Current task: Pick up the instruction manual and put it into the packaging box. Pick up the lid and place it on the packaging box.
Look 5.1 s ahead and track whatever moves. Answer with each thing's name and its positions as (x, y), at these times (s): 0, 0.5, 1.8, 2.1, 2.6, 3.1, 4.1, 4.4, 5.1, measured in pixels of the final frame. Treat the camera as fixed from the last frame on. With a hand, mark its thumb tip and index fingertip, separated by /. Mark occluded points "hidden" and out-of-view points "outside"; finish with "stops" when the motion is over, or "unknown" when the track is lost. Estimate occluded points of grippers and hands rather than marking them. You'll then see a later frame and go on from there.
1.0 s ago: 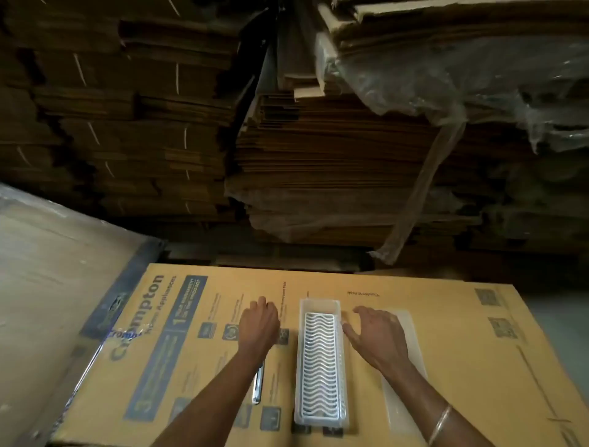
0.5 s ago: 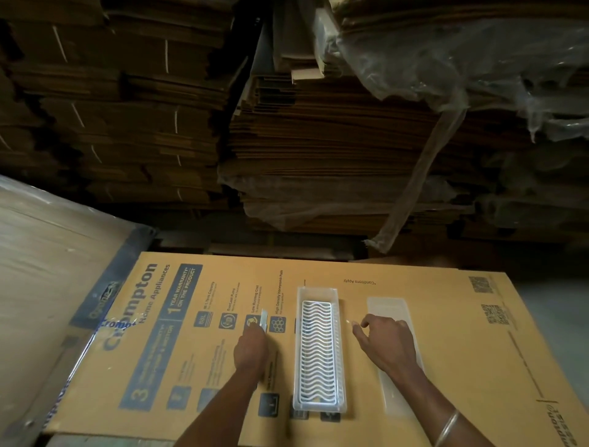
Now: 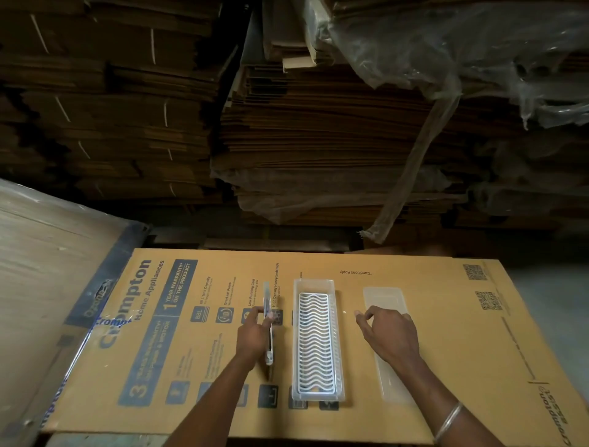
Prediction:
slim folded instruction manual: (268, 325) (284, 303) (321, 330) (318, 331) hidden hidden hidden hidden (315, 343)
translucent rectangular plastic lid: (391, 343) (391, 343) (391, 343) (391, 343) (391, 343) (393, 341) (324, 337) (316, 339) (318, 336)
left hand: (271, 313)/(268, 313) (284, 304)/(277, 287) (323, 325)/(322, 326) (308, 320)/(311, 321) (305, 317)/(313, 317) (307, 318)/(313, 317) (284, 345)/(290, 351) (303, 373)/(292, 371) (300, 388)/(291, 357)
right hand: (359, 311)/(367, 317) (364, 307)/(371, 317) (387, 322)/(394, 336) (386, 328)/(394, 343) (383, 324)/(390, 339) (369, 345)/(396, 321) (296, 339)/(331, 300) (288, 341)/(324, 302) (335, 323)/(326, 297)

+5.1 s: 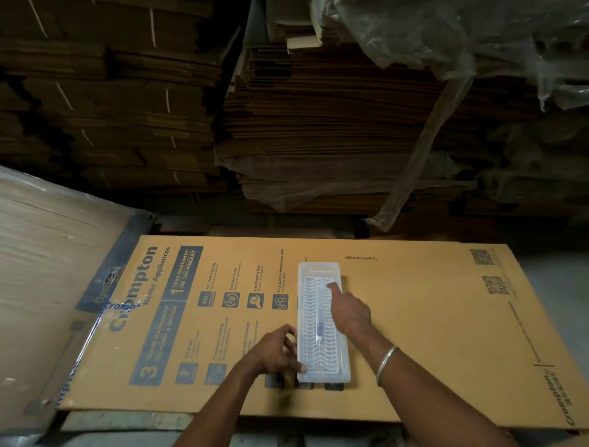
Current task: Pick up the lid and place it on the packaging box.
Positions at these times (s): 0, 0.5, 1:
left hand: (305, 371)/(297, 342) (302, 345)/(299, 297) (303, 345)/(299, 296)
right hand: (340, 309)/(331, 284) (339, 291)/(337, 262) (339, 291)/(337, 263)

